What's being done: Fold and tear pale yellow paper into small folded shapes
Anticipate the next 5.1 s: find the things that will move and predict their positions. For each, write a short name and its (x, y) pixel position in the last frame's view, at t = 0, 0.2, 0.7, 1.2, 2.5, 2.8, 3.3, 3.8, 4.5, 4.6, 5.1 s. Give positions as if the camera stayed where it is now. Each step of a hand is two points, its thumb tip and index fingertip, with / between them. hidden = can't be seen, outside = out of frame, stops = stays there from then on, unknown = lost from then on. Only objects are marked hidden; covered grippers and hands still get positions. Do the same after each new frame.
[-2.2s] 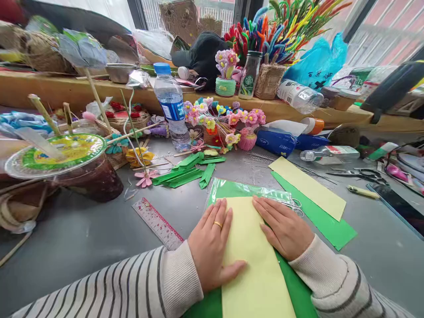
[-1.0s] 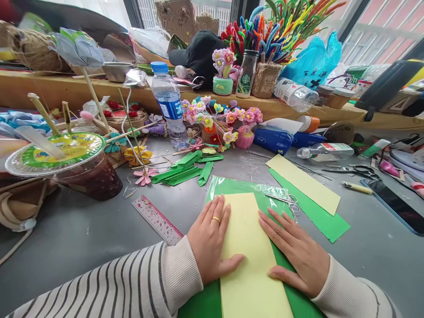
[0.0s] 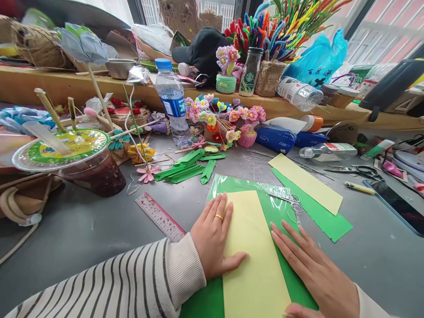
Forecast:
folded pale yellow paper sheet: (250, 249) (251, 250) (251, 248) (251, 243) (249, 252) (249, 251) (252, 246) (256, 229) (248, 208) (249, 208) (255, 204)
left hand: (247, 254)/(234, 205) (247, 255)/(234, 205) (247, 253)/(236, 201) (233, 208)/(228, 214) (233, 211)/(233, 217) (232, 208)/(231, 213) (233, 212)/(231, 218) (232, 208)/(230, 211) (233, 209)/(231, 214) (232, 210)/(231, 217) (239, 223)/(235, 222)
right hand: (282, 312)/(274, 236) outside/(280, 240) (260, 215)/(261, 202) (264, 212)/(261, 206) (262, 211)/(257, 210) (268, 207)/(274, 218) (271, 208)/(272, 213) (270, 211)/(275, 221) (264, 221)/(258, 220) (265, 221)/(258, 220) (265, 216)/(260, 219)

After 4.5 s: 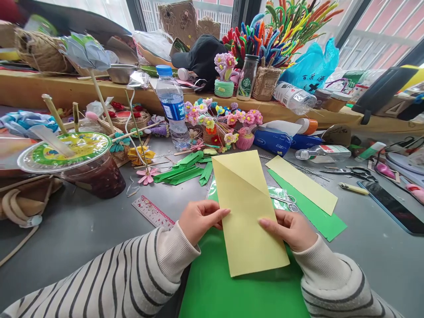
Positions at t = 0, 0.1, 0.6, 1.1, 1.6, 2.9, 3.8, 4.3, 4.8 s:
folded pale yellow paper sheet: (246, 208) (246, 208) (252, 205) (245, 189) (247, 187) (246, 187) (237, 212) (234, 217) (231, 220)
left hand: (231, 210)/(229, 215) (230, 211)/(229, 217) (237, 222)/(233, 223) (232, 212)/(231, 217) (239, 232)/(235, 233) (237, 230)/(230, 235) (220, 247)/(210, 250) (217, 252)/(206, 254) (212, 252)/(198, 234)
right hand: (261, 220)/(256, 220) (262, 220)/(255, 220) (262, 216)/(257, 219) (257, 225)/(257, 228) (257, 223)/(257, 223) (267, 221)/(265, 226) (273, 250)/(274, 239) (252, 278)/(246, 233) (249, 288)/(242, 231)

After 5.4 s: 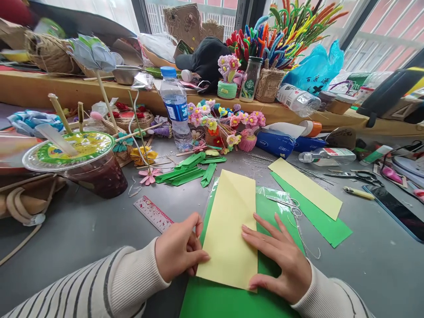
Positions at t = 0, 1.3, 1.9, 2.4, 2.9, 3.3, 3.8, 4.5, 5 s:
folded pale yellow paper sheet: (233, 223) (238, 203) (241, 192) (241, 196) (238, 194) (236, 207) (234, 221) (232, 226) (231, 227)
left hand: (210, 256)/(196, 239) (212, 248)/(189, 248) (215, 238)/(192, 237) (221, 241)/(213, 228) (219, 240)/(214, 242) (215, 248)/(208, 254) (214, 256)/(206, 239) (210, 257)/(199, 236) (210, 258)/(196, 239)
right hand: (249, 285)/(243, 235) (271, 240)/(264, 232) (260, 234)/(260, 237) (260, 236)/(272, 243) (262, 228)/(267, 237) (263, 247)/(263, 226) (249, 274)/(243, 232) (247, 289)/(237, 247) (244, 299)/(230, 253)

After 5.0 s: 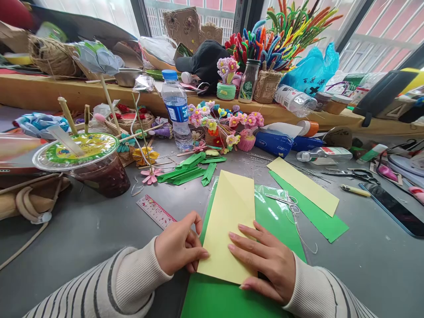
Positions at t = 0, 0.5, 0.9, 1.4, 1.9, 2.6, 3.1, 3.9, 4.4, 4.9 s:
left hand: (211, 253)/(197, 235) (212, 256)/(196, 238) (234, 293)/(244, 288) (248, 306)/(257, 278) (246, 313)/(260, 273) (243, 310)/(261, 274) outside/(260, 264) (244, 317)/(261, 265) stops
right hand: (244, 291)/(230, 248) (243, 286)/(229, 248) (244, 280)/(230, 249) (256, 265)/(233, 236) (257, 248)/(244, 226) (257, 230)/(250, 211) (258, 229)/(248, 212) (250, 209)/(246, 185) (243, 201)/(242, 175) (243, 201)/(242, 177)

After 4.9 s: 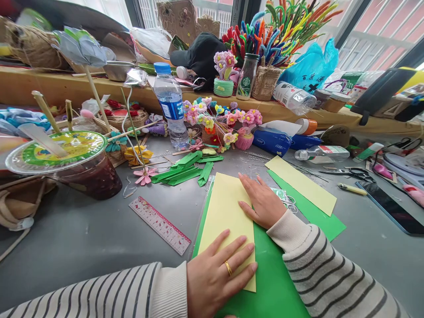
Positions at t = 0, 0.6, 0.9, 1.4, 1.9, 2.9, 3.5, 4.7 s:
folded pale yellow paper sheet: (228, 225) (228, 226) (228, 226) (230, 228) (234, 234) (234, 234) (234, 234) (218, 248)
pink patterned ruler: (159, 224) (159, 224) (159, 224) (159, 224) (160, 225) (187, 176) (267, 233) (269, 199)
left hand: outside/(260, 268) outside/(261, 275) outside/(261, 274) (235, 317)/(256, 272) (156, 234)/(177, 230) (182, 186)/(187, 178) (263, 207)/(262, 210) (241, 262)/(238, 202)

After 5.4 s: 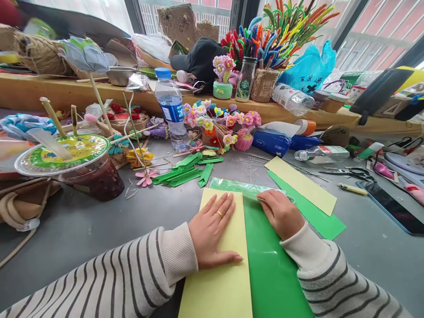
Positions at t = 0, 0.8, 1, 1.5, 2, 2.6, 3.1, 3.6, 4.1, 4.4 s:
folded pale yellow paper sheet: (220, 250) (220, 249) (220, 249) (219, 248) (219, 247) (219, 245) (218, 239) stops
pink patterned ruler: (266, 201) (262, 201) (262, 201) (267, 212) (277, 223) (278, 227) (272, 224) (278, 245) (288, 274) (291, 286)
right hand: (261, 200)/(255, 199) (255, 200)/(249, 198) (255, 201)/(247, 198) (260, 213)/(250, 210) (266, 223)/(256, 217) (268, 228)/(256, 221) (260, 225)/(250, 224) (272, 257)/(255, 248) (286, 300)/(262, 282) outside/(265, 298)

